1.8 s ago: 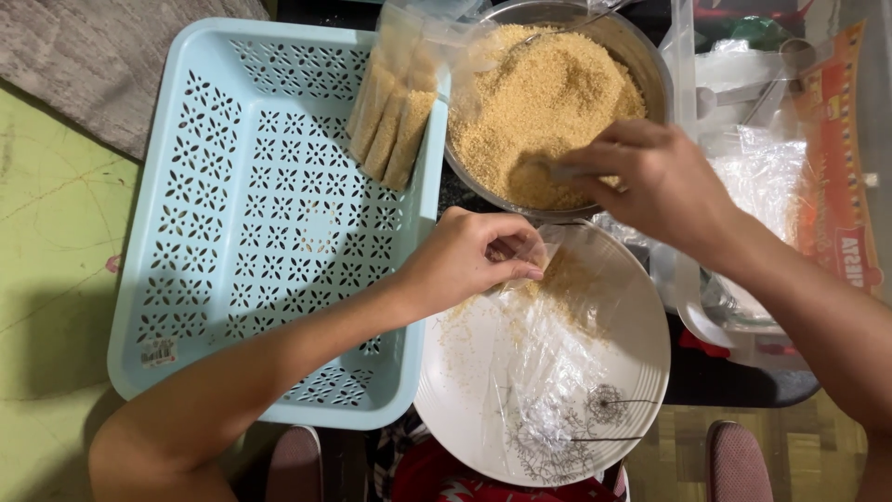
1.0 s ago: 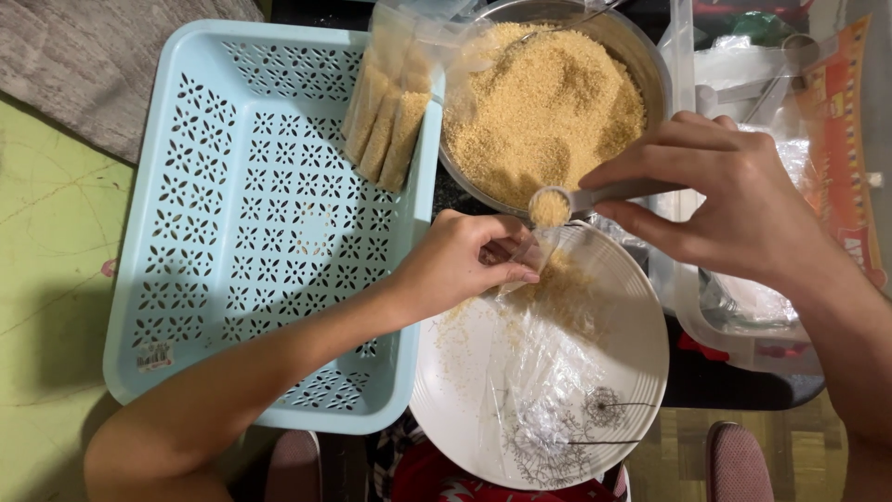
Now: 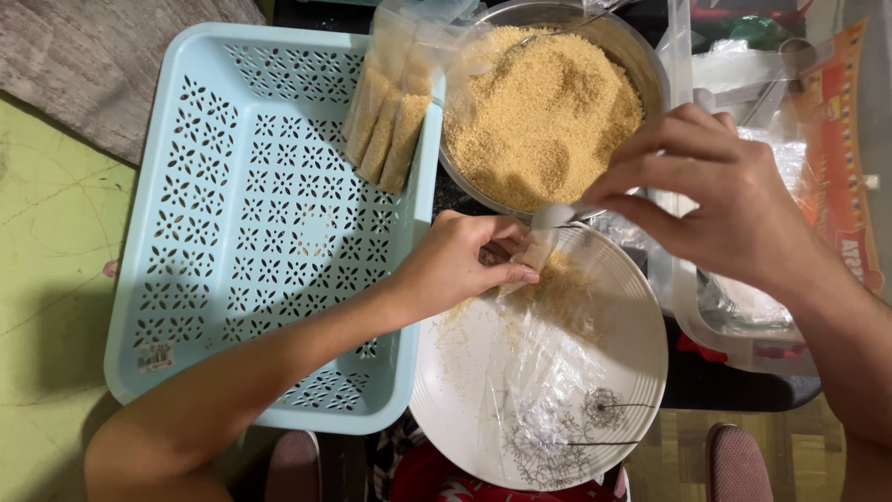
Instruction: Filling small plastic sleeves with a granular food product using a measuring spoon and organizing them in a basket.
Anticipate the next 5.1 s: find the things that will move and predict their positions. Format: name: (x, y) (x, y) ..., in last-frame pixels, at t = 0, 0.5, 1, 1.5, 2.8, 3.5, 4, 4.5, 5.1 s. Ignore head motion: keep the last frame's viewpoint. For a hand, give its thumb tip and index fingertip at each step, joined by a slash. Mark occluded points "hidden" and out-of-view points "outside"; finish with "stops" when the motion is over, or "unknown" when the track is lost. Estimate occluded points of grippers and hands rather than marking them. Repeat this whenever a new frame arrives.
gray measuring spoon: (591, 205) (591, 145) (580, 177) (609, 177) (592, 207) (576, 173) (599, 179) (598, 202) (587, 211)
right hand: (598, 202)/(594, 199) (603, 133)/(575, 130) (573, 189)/(566, 167) (605, 189)/(585, 162) (604, 192)/(590, 198) (561, 184)/(554, 168) (595, 190)/(578, 168) (602, 212)/(587, 198) (595, 207)/(588, 199)

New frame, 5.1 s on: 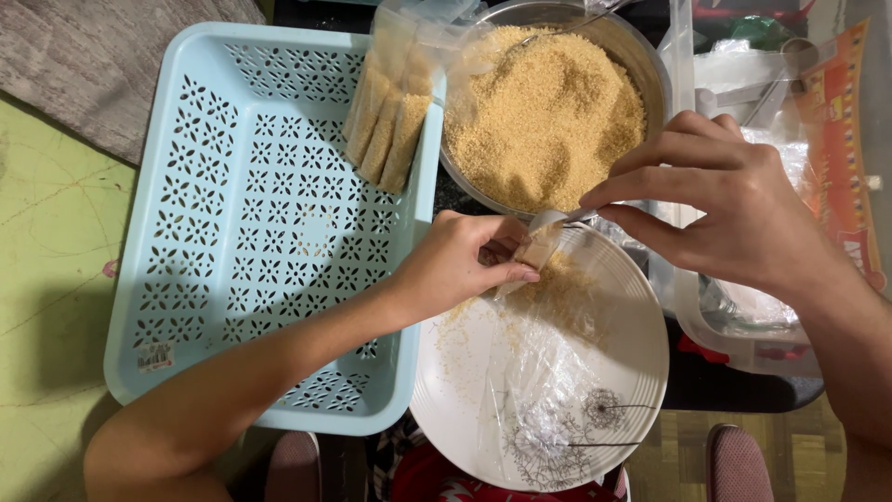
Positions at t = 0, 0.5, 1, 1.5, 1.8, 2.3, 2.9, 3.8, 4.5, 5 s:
gray measuring spoon: (588, 212) (591, 156) (579, 169) (600, 198) (597, 205) (587, 212) (573, 161) (610, 194) (590, 211) (588, 186)
right hand: (596, 208)/(589, 199) (602, 156)/(587, 147) (582, 173)/(571, 159) (601, 211)/(591, 183) (601, 214)/(593, 195) (598, 206)/(592, 203) (579, 163)/(573, 156) (612, 205)/(597, 178) (607, 213)/(595, 202) (609, 186)/(599, 182)

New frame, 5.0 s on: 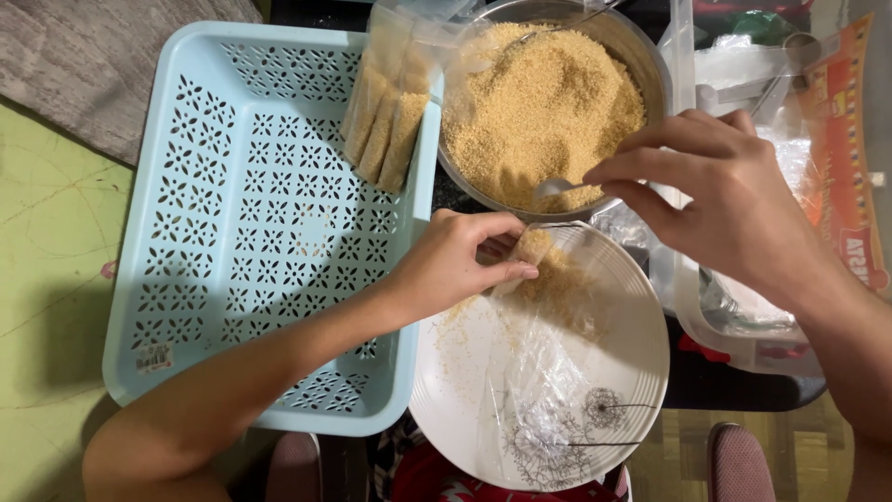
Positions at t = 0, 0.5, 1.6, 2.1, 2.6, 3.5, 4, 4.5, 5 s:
gray measuring spoon: (585, 184) (578, 153) (590, 209) (587, 210) (582, 212) (585, 162) (575, 196) stops
clear plastic sleeve with granules: (525, 254) (529, 264) (529, 255) (528, 252) (528, 254) (525, 257) (524, 256) (548, 245) (554, 255)
left hand: (535, 279)/(533, 236) (534, 291)/(545, 259) (535, 278)/(535, 248) (538, 280)/(541, 247) (537, 282)/(544, 237) (533, 280)/(534, 237) (532, 275)/(542, 245) (538, 301)/(530, 281) (537, 307)/(531, 298)
right hand: (606, 184)/(596, 180) (591, 131)/(572, 140) (600, 214)/(588, 194) (602, 213)/(592, 202) (595, 214)/(587, 205) (572, 182)/(561, 171) (542, 254)/(547, 241) (592, 216)/(605, 212) (605, 219)/(612, 208)

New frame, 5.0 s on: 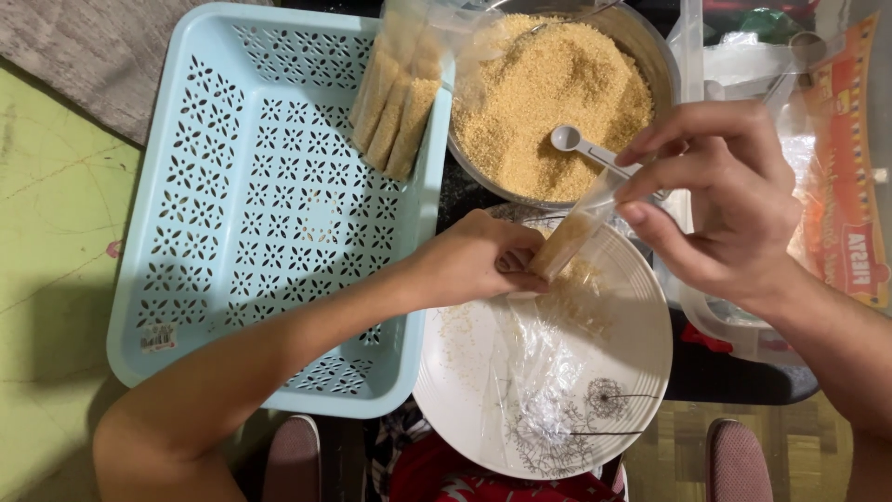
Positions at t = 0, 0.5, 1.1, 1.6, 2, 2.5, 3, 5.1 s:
clear plastic sleeve with granules: (569, 237) (563, 239) (571, 259) (573, 226) (572, 203) (571, 189) (559, 217) (357, 79)
left hand: (548, 291)/(542, 283) (549, 290)/(551, 272) (544, 305)/(549, 286) (556, 282)/(549, 276) (550, 283)/(553, 255) (552, 275)/(554, 251) (552, 269)/(560, 240) (538, 278)/(550, 278)
right hand: (624, 196)/(631, 186) (588, 207)/(583, 206) (618, 225)/(616, 220) (589, 193)/(582, 190) (583, 154)/(580, 155) (594, 101)/(578, 111) (596, 124)/(576, 154) (481, 89)/(481, 93)

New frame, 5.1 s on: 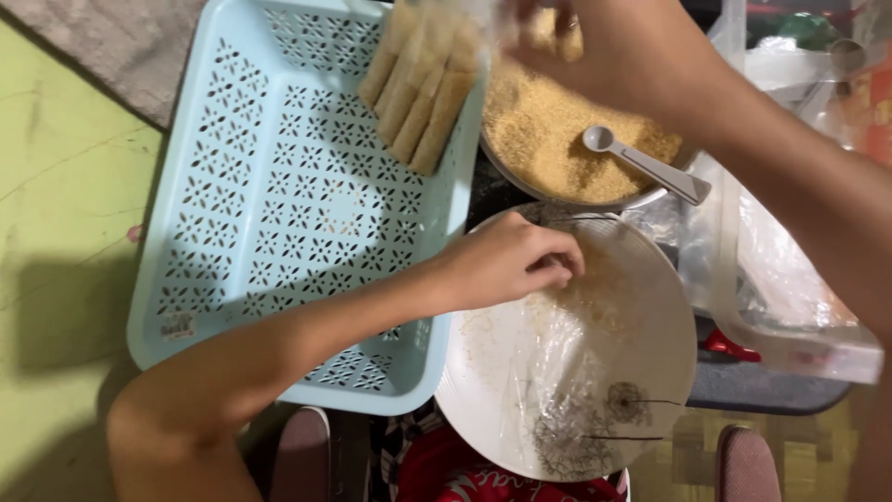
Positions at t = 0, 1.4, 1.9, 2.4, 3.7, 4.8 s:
left hand: (569, 275)/(580, 275) (572, 276)/(566, 284) (573, 299)/(568, 289) (578, 295)/(569, 296) (572, 280)/(607, 270) (576, 274)/(606, 248)
right hand: (525, 79)/(524, 83) (608, 251)/(608, 248) (673, 143)/(678, 140) (689, 168)/(681, 162) (632, 250)/(594, 262) (679, 230)/(668, 236)

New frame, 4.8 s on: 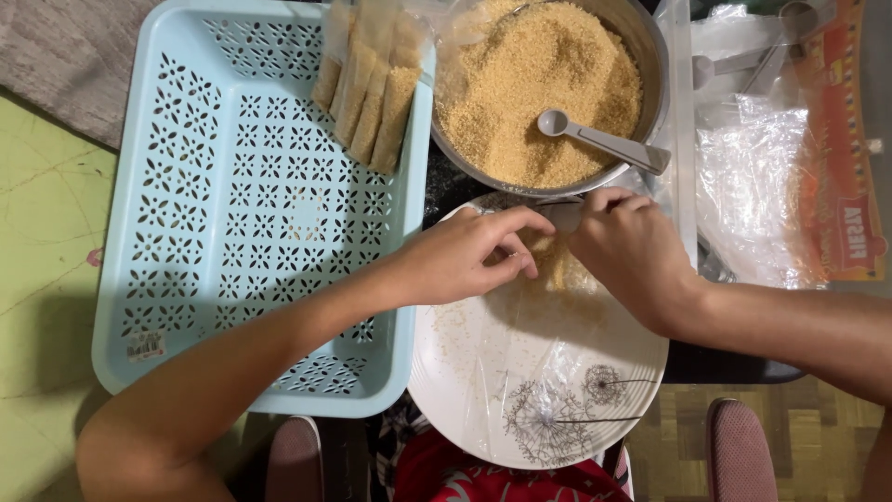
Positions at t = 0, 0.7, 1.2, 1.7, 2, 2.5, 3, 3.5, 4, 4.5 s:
empty clear plastic sleeve: (557, 367) (557, 367) (557, 367) (557, 367) (543, 392) (518, 247) (515, 250) (509, 252) stops
left hand: (522, 267)/(552, 238) (530, 268)/(549, 260) (518, 271)/(543, 267) (526, 270)/(553, 265) (534, 250)/(556, 237) (527, 233)/(536, 191) (536, 236)/(535, 200) (527, 240)/(533, 194) (528, 241)/(532, 208) (520, 238)/(531, 216)
right hand: (632, 214)/(623, 221) (648, 192)/(635, 197) (637, 230)/(629, 245) (555, 388)/(545, 375) (533, 395)/(534, 394) (534, 201)/(535, 188) (525, 211)/(527, 180) (525, 222)/(534, 194) (531, 207)/(530, 192) (525, 218)/(524, 192)

